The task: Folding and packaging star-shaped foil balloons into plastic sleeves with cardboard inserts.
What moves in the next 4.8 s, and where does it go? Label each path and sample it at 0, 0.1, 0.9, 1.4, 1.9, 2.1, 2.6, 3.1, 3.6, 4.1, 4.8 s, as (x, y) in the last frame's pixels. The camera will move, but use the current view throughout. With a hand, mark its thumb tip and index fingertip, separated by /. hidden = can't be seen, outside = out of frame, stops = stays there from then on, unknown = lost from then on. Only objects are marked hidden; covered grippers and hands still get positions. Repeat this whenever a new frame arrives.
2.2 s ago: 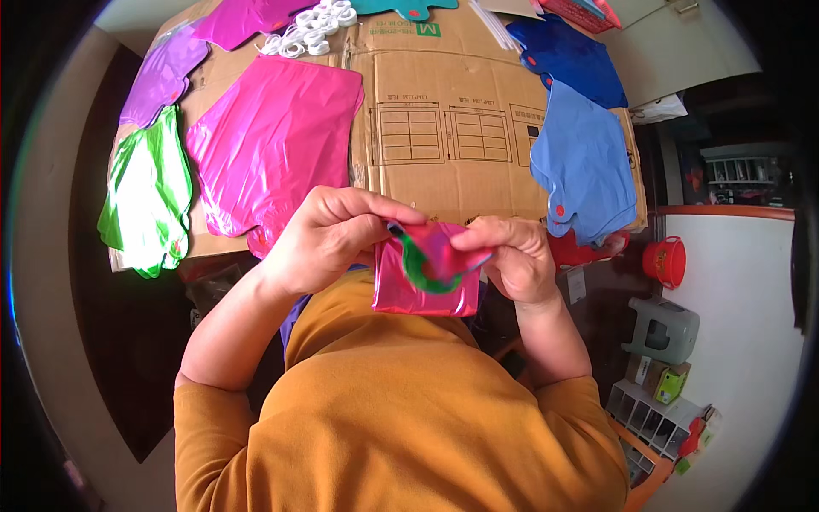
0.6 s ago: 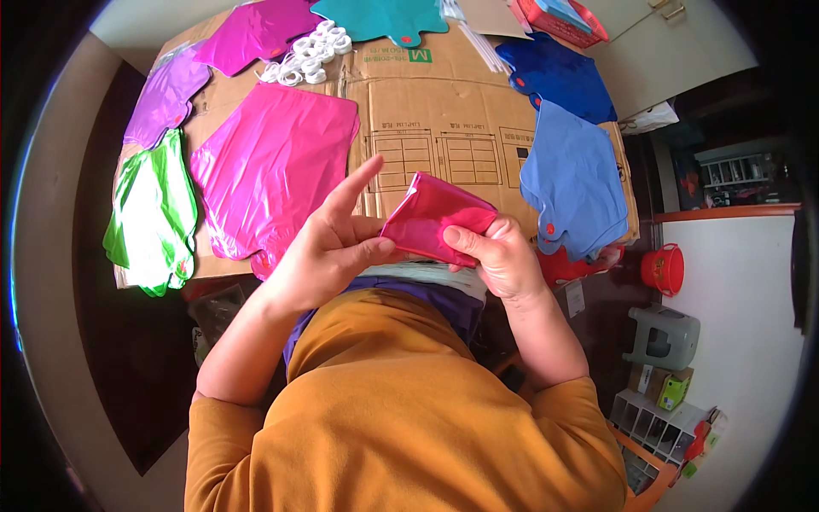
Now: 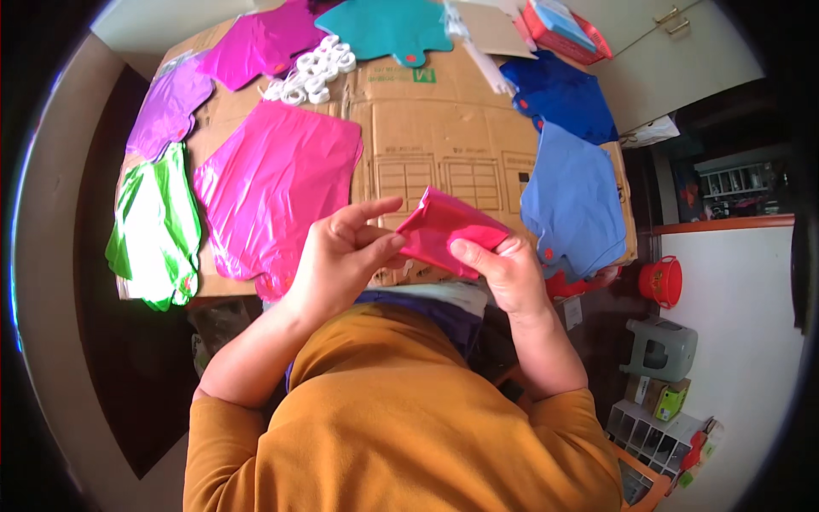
folded pink foil balloon bundle: (450, 233) (455, 230) (592, 188) (644, 173) (424, 260) (410, 272) (410, 258) (388, 261) (405, 266) (415, 267) (407, 252)
cardboard insert with blue barcode flap: (493, 29) (493, 29) (492, 28) (511, 56) (398, 246) (397, 244) (400, 242) (400, 239) (403, 250) (409, 256) (415, 241)
left hand: (399, 236)/(396, 202) (401, 225)/(401, 193) (490, 51)/(486, 49) (468, 76)/(469, 68) (354, 327)/(338, 311) (397, 305)/(402, 286) (398, 280)/(408, 282) (397, 284)/(407, 282) (406, 285)/(412, 279) stops
right hand: (457, 245)/(447, 236) (459, 237)/(454, 226) (596, 199)/(597, 189) (642, 181)/(640, 158) (434, 270)/(430, 264) (420, 276)/(417, 266) (429, 268)/(439, 253) (412, 304)/(369, 255) (403, 252)/(379, 235) (410, 258)/(406, 238) (407, 314)/(367, 263)

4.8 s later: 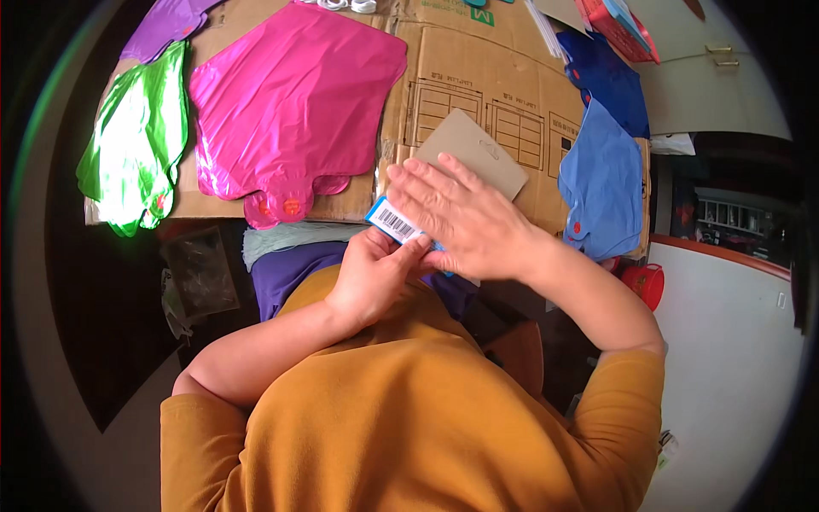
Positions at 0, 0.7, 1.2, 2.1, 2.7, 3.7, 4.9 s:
folded pink foil balloon bundle: (437, 194) (430, 175) (442, 222) (443, 219) (411, 194) (427, 225) (435, 254)
cardboard insert with blue barcode flap: (454, 182) (453, 187) (460, 210) (455, 204) (448, 188) (442, 196) (450, 224)
left hand: (423, 233)/(433, 230) (417, 225)/(429, 218) (422, 240)/(434, 246) (412, 226)/(426, 239) (420, 238)/(426, 245) (410, 233)/(421, 238) (404, 261)/(415, 260)
right hand: (423, 267)/(392, 197) (418, 274)/(390, 189) (457, 271)/(451, 261) (452, 252)/(444, 251) (421, 280)/(417, 224) (410, 224)/(372, 178) (510, 231)/(501, 230)

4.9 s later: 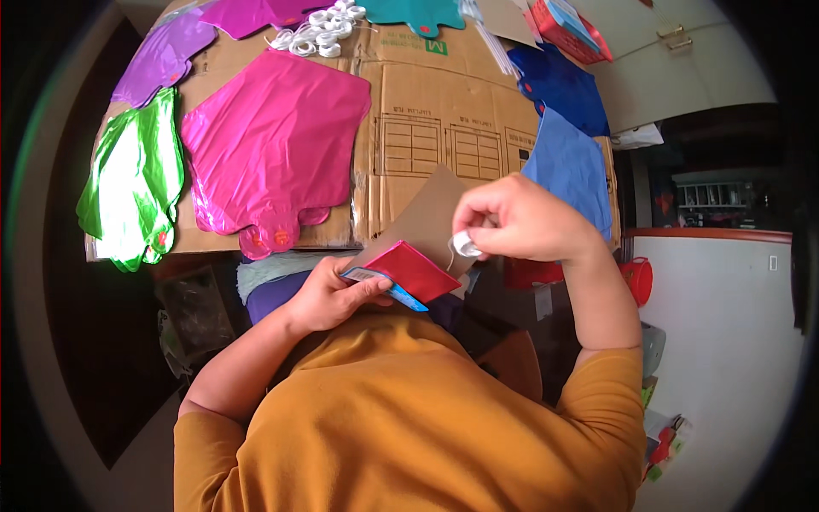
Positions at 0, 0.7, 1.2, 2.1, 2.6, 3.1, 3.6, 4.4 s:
folded pink foil balloon bundle: (412, 270) (401, 260) (394, 248) (389, 192) (367, 149) (372, 156) (312, 221) (403, 259)
cardboard insert with blue barcode flap: (420, 241) (409, 232) (398, 225) (404, 167) (380, 126) (387, 130) (325, 178) (410, 238)
clear plastic sleeve: hidden hidden hidden hidden outside outside (443, 123) (432, 133)
left hand: (386, 279)/(395, 278) (380, 273)/(387, 277) (371, 263)/(379, 263) (361, 208)/(369, 224) (343, 159)/(354, 167) (345, 165)/(355, 182) (288, 238)/(298, 246) (390, 282)/(400, 287)
right hand: (474, 240)/(467, 240) (416, 260)/(398, 263) (398, 250)/(395, 244) (519, 23)/(516, 19) outside outside (430, 64)/(444, 68) (418, 274)/(408, 270)

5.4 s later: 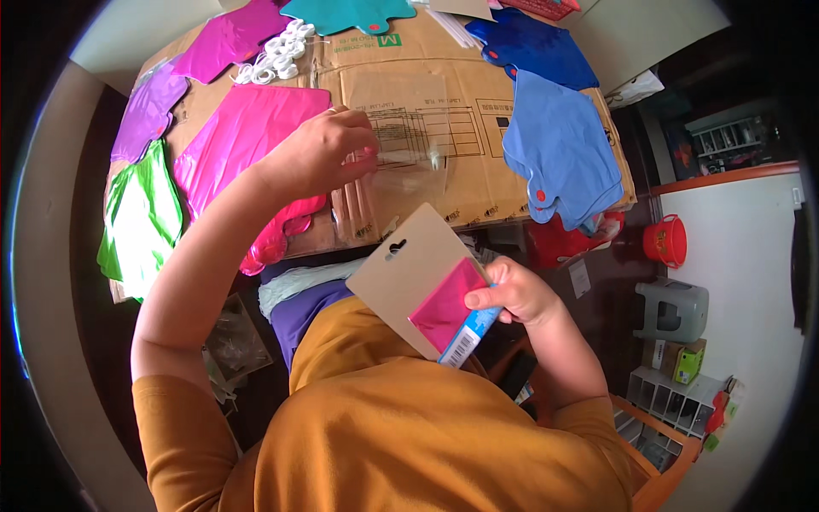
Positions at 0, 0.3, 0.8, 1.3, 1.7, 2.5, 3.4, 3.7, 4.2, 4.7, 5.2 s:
folded pink foil balloon bundle: (450, 305) (430, 268) (439, 241) (427, 256) (412, 255) (432, 250) (425, 237) (429, 230) (424, 225) (423, 211) (419, 212)
cardboard insert with blue barcode flap: (426, 283) (409, 257) (426, 228) (419, 237) (410, 236) (428, 236) (419, 223) (423, 217) (416, 213) (414, 197) (412, 200)
clear plastic sleeve: (394, 147) (398, 145) (401, 134) (403, 145) (399, 165) (427, 212) (418, 217) (423, 212) (417, 209) (416, 196) (413, 199)
left hand: (367, 163)/(372, 151) (364, 167)/(366, 158) (361, 168)/(365, 161) (365, 191)/(382, 183) (363, 222)/(381, 210) (394, 236)/(404, 224) (404, 258)/(422, 251) (406, 240)/(422, 236) (371, 240)/(423, 234) (383, 235)/(421, 234) (418, 252)/(437, 247)
right hand: (466, 298)/(469, 304) (450, 262)/(446, 270) (462, 242)/(460, 248) (447, 260)/(442, 268) (430, 264)/(425, 272) (446, 256)/(446, 252) (443, 241)/(442, 243) (448, 289)/(474, 254) (450, 268)/(444, 247) (462, 238)/(450, 225) (443, 260)/(438, 236)

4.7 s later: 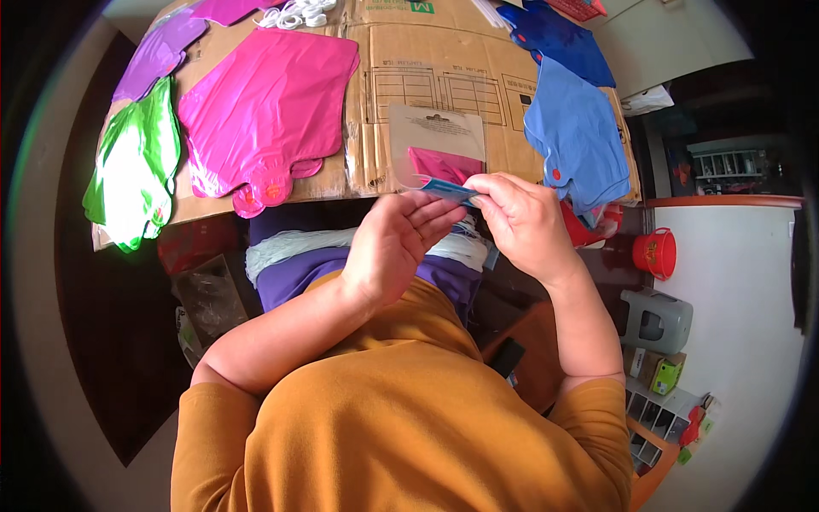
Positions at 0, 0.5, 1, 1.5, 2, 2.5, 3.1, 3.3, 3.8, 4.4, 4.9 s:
folded pink foil balloon bundle: (445, 168) (438, 170) (434, 164) (430, 182) (425, 167) (424, 160) (424, 167) (416, 168) (415, 164) (411, 166) (411, 174)
cardboard insert with blue barcode flap: (438, 152) (433, 156) (427, 149) (429, 165) (424, 152) (422, 146) (418, 154) (413, 152) (410, 143) (405, 147) (405, 153)
clear plastic sleeve: (438, 152) (433, 156) (427, 149) (429, 165) (424, 156) (421, 151) (418, 160) (413, 157) (410, 149) (405, 153) (405, 159)
left hand: (399, 188)/(438, 193) (431, 212)/(451, 210) (422, 221)/(438, 218) (397, 215)/(409, 219) (383, 197)/(397, 213) (389, 206)/(395, 213) (434, 140)/(432, 84) (416, 103)/(401, 55) (416, 78)/(397, 88) (407, 74)/(395, 90) (416, 82)/(393, 97)
right hand: (481, 201)/(472, 184) (459, 221)/(458, 195) (453, 219)/(446, 196) (469, 212)/(478, 207) (462, 200)/(452, 223) (445, 210)/(437, 214) (443, 209)/(430, 211) (447, 206)/(435, 211) (437, 211)/(431, 213) (439, 209)/(430, 211) (435, 220)/(426, 221)

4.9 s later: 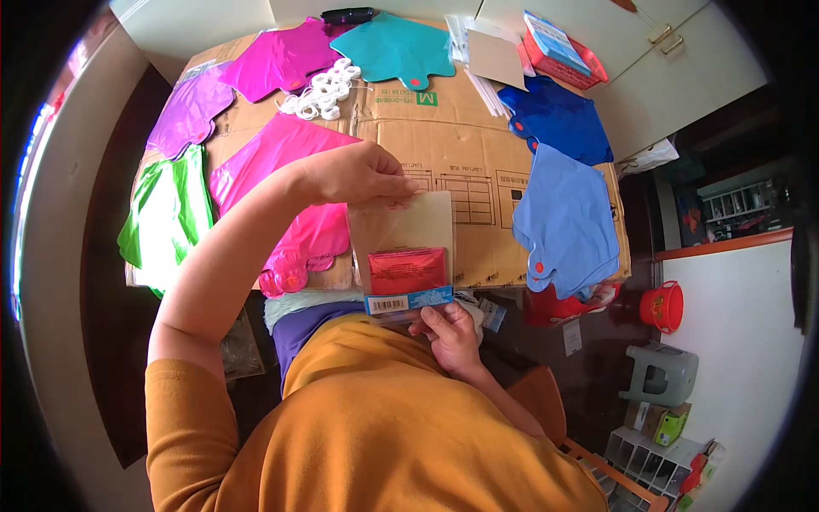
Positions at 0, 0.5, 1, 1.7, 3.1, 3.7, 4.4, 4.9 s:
folded pink foil balloon bundle: (407, 271) (407, 281) (406, 283) (412, 284) (430, 261) (440, 254) (431, 223) (431, 223)
cardboard insert with blue barcode flap: (403, 252) (401, 261) (401, 263) (405, 264) (422, 249) (421, 241) (416, 210) (416, 210)
clear plastic sleeve: (403, 257) (401, 266) (401, 268) (405, 269) (421, 257) (422, 249) (417, 218) (417, 218)
left hand: (412, 193)/(394, 204) (411, 202)/(395, 206) (412, 204)/(398, 212) (400, 220)/(390, 221) (417, 240)/(428, 232) (425, 279)/(441, 244) (417, 277)/(444, 233) (423, 272)/(429, 248)
right hand: (428, 308)/(420, 307) (426, 316)/(422, 313) (427, 315)/(421, 311) (430, 314)/(426, 311) (437, 300)/(433, 300) (441, 293)/(439, 300) (495, 256)/(491, 263) (495, 106)/(497, 102)

